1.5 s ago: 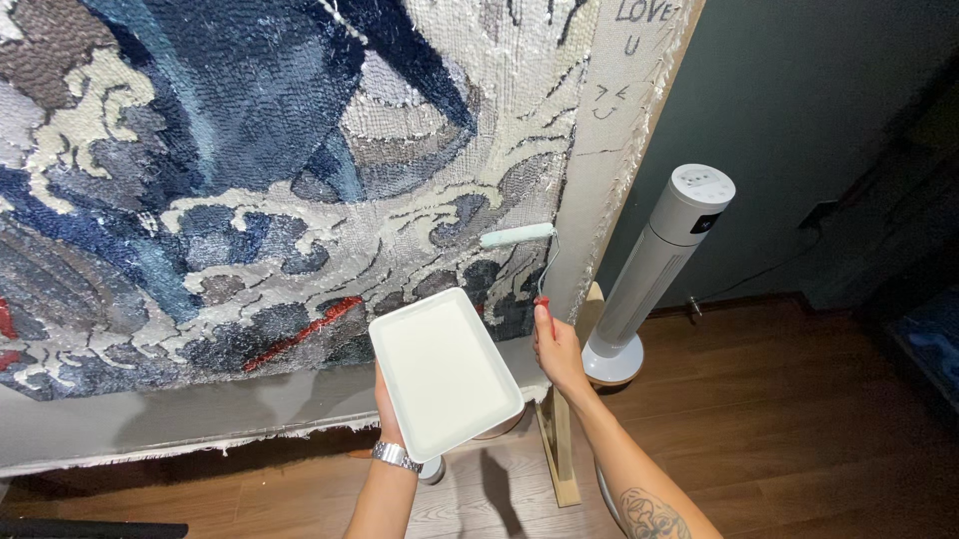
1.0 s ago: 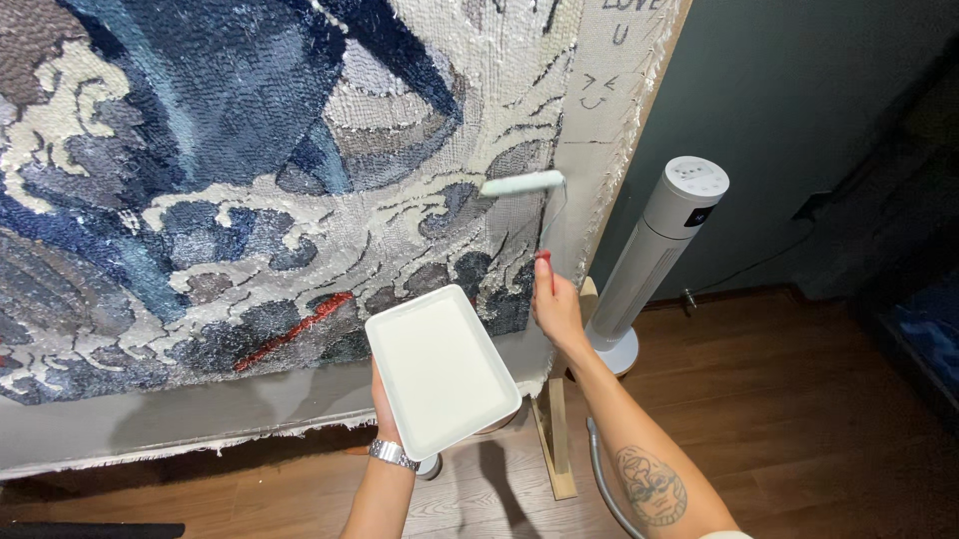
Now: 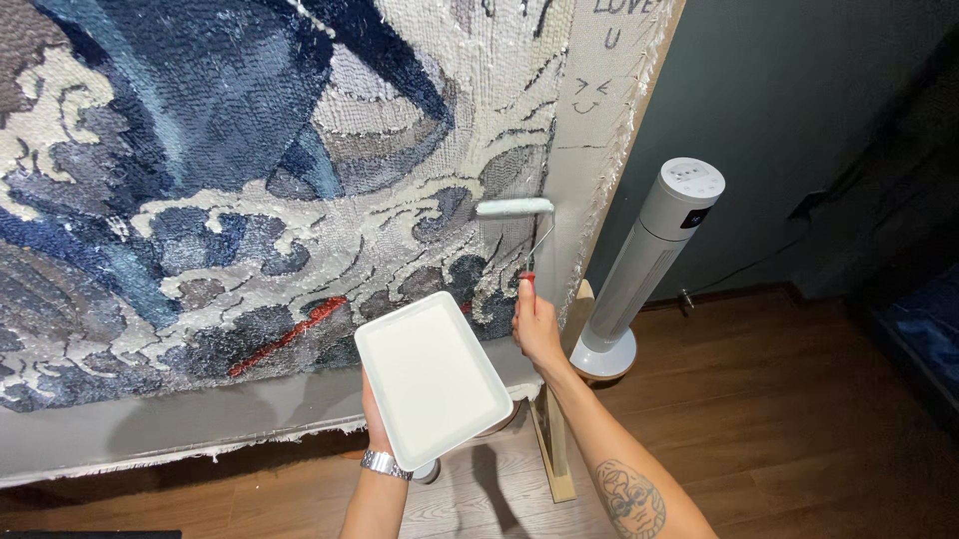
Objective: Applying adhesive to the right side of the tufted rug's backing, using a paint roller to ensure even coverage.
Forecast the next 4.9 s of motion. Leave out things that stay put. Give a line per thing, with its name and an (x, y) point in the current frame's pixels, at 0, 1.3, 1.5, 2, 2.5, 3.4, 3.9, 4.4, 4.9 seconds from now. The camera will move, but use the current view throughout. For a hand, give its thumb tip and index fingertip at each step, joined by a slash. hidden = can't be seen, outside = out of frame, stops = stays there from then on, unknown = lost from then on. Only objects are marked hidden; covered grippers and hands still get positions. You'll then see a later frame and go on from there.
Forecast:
paint roller with red handle: (535, 244) (538, 192) (540, 150) (537, 141) (530, 171) (511, 138) (501, 142) (498, 195) (494, 189)
right hand: (525, 284)/(523, 321) (524, 245)/(527, 280) (524, 208)/(529, 248) (522, 200)/(519, 242) (513, 225)/(512, 264) (498, 199)/(507, 239) (494, 200)/(496, 244) (493, 245)/(503, 280) (495, 241)/(501, 284)

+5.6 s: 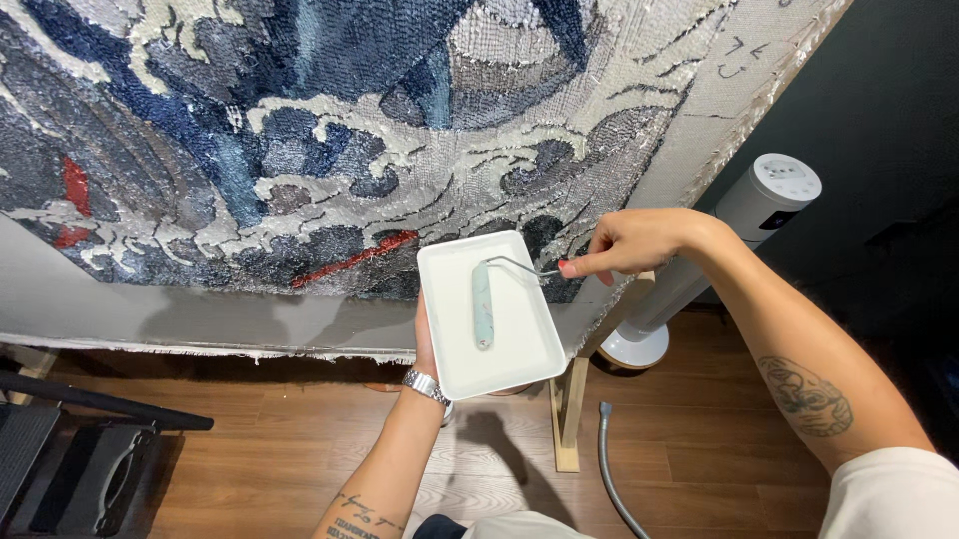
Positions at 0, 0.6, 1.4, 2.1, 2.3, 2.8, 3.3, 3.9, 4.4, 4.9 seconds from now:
paint roller with red handle: (520, 275) (529, 266) (565, 290) (668, 122) (672, 132) (665, 155) (666, 162) (683, 139) stops
left hand: (380, 370)/(421, 359) (383, 378)/(426, 368) (424, 324)/(471, 317) (438, 291)/(485, 287) (437, 292)/(482, 288) (443, 291)/(487, 289) (438, 294)/(484, 291) (441, 296)/(486, 293) stops
right hand: (571, 284)/(619, 295) (588, 282)/(621, 289) (629, 277)/(649, 260) (677, 187)/(680, 193) (678, 198)/(684, 215) (671, 217)/(676, 233) (675, 228)/(684, 251) (679, 212)/(710, 246) stops

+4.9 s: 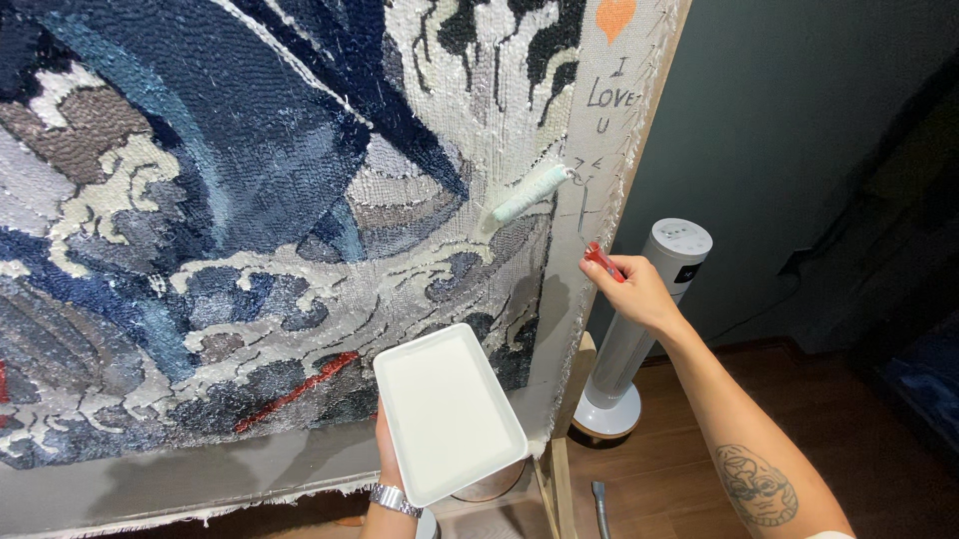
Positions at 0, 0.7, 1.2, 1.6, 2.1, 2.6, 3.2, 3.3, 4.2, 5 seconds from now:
white rectangular tray: (450, 413) (448, 414) (449, 415) (447, 415) (447, 418) (443, 419) (428, 417) (428, 418) (422, 420) (415, 437)
paint roller with red handle: (574, 211) (560, 220) (553, 209) (534, 225) (527, 237) (495, 203) (458, 207) (444, 206) (445, 192) (458, 238)
left hand: (388, 393)/(432, 378) (387, 395)/(430, 380) (386, 396)/(432, 381) (384, 397)/(430, 382) (384, 396)/(429, 383) (381, 399)/(423, 383) (365, 399)/(412, 381) (365, 399)/(410, 383) (357, 401)/(404, 385) (350, 421)/(396, 402)
right hand: (584, 270)/(620, 291) (568, 280)/(603, 301) (560, 268)/(592, 290) (550, 280)/(583, 302) (543, 289)/(577, 312) (511, 261)/(548, 281) (472, 269)/(508, 289) (460, 269)/(494, 288) (450, 255)/(479, 281) (459, 289)/(484, 317)

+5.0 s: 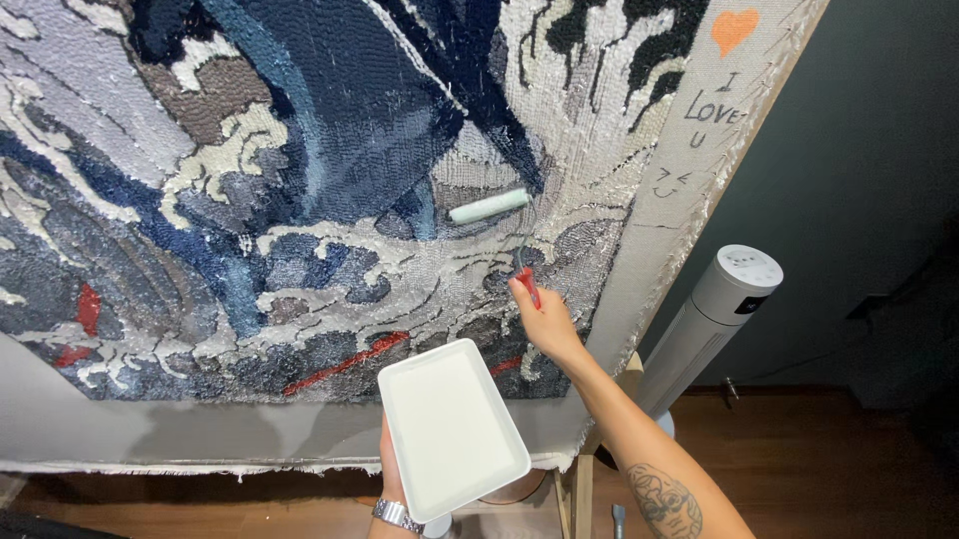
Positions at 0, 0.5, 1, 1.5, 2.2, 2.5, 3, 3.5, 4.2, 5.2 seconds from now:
white rectangular tray: (453, 428) (445, 436) (433, 430) (408, 427) (385, 426) (387, 420) (388, 415) (388, 414) (386, 414) (435, 405)
paint roller with red handle: (518, 238) (505, 235) (494, 214) (490, 219) (489, 230) (482, 253) (484, 253) (492, 243) (514, 259) (623, 232)
left hand: (393, 403)/(438, 391) (384, 415)/(427, 402) (375, 406)/(416, 394) (350, 403)/(395, 391) (325, 402)/(372, 392) (327, 397)/(374, 388) (331, 389)/(377, 381) (330, 389)/(376, 381) (329, 386)/(378, 376) (385, 378)/(427, 370)
right hand: (514, 288)/(535, 319) (502, 285)/(521, 315) (488, 267)/(507, 298) (474, 269)/(486, 305) (464, 277)/(469, 312) (458, 293)/(459, 334) (461, 294)/(467, 333) (473, 285)/(474, 326) (507, 303)/(524, 333) (604, 276)/(601, 323)

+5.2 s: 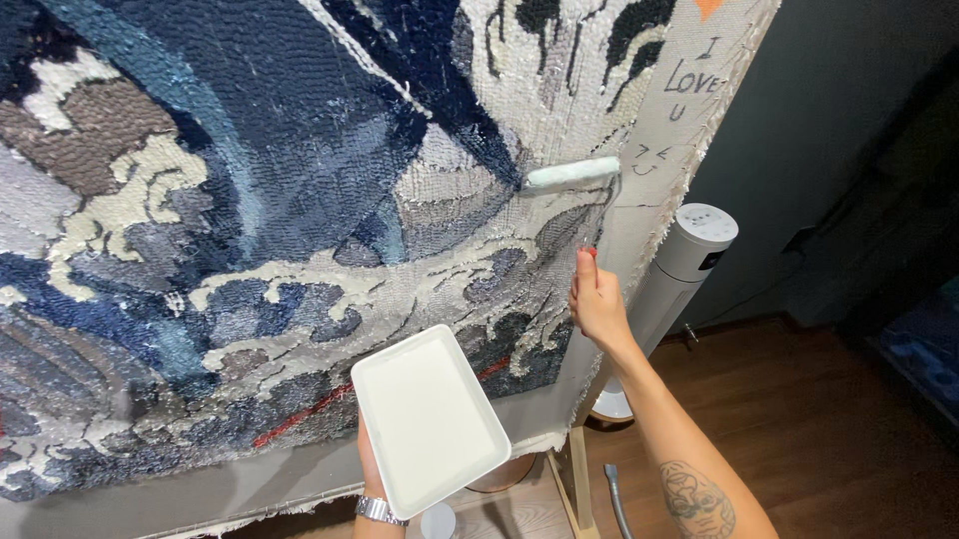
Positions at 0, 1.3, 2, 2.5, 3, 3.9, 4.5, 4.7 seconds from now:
white rectangular tray: (429, 419) (471, 408) (468, 415) (473, 414) (471, 414) (447, 421) (440, 425) (436, 427)
paint roller with red handle: (596, 211) (566, 224) (584, 249) (596, 262) (578, 213) (568, 247) (576, 215) (568, 245)
left hand: (369, 403)/(412, 385) (410, 383)/(456, 369) (384, 390)/(452, 369) (392, 382)/(459, 365) (390, 385)/(456, 365) (367, 392)/(433, 375) (357, 397)/(424, 378) (353, 400)/(419, 381)
right hand: (584, 259)/(587, 307) (590, 262)/(634, 286) (610, 296)/(662, 324) (618, 329)/(624, 354) (580, 288)/(572, 319) (560, 317)/(551, 345) (563, 283)/(555, 314) (564, 310)/(557, 343)

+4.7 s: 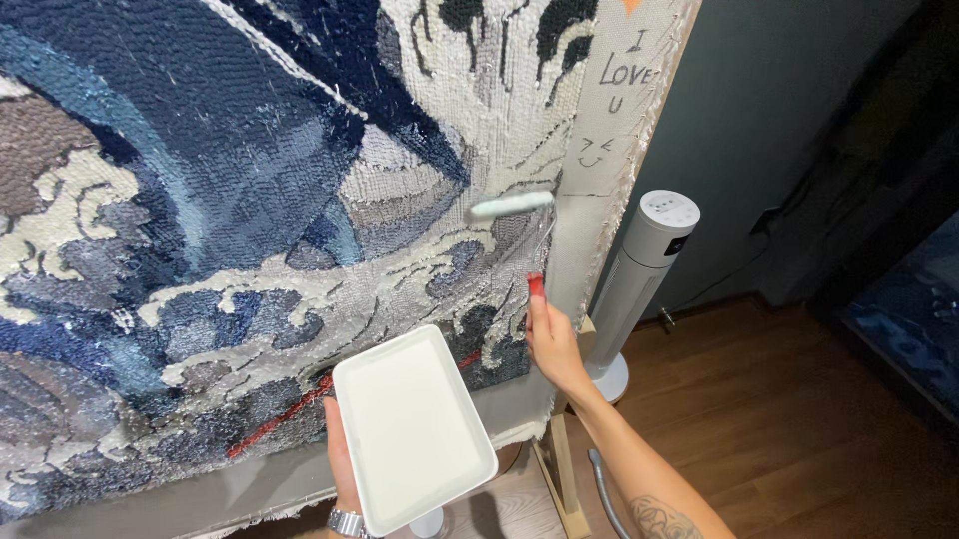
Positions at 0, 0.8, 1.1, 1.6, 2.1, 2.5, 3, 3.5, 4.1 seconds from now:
white rectangular tray: (414, 428) (396, 449) (404, 445) (410, 444) (420, 432) (430, 438) (441, 436) (451, 407) (465, 382)
paint roller with red handle: (536, 240) (540, 266) (539, 252) (531, 238) (557, 283) (461, 370) (452, 387) (485, 373) (508, 359)
left hand: (328, 407)/(396, 383) (306, 432)/(378, 400) (316, 425)/(386, 397) (323, 424)/(394, 396) (339, 413)/(398, 382) (339, 417)/(405, 385) (334, 416)/(394, 384) (335, 434)/(384, 408) (352, 416)/(399, 393)
right hand: (536, 304)/(531, 337) (539, 326)/(536, 359) (541, 316)/(550, 344) (541, 302)/(552, 332) (573, 344)/(575, 383) (532, 375)/(549, 378) (516, 385)/(532, 385) (558, 384)/(543, 359) (577, 360)/(569, 335)

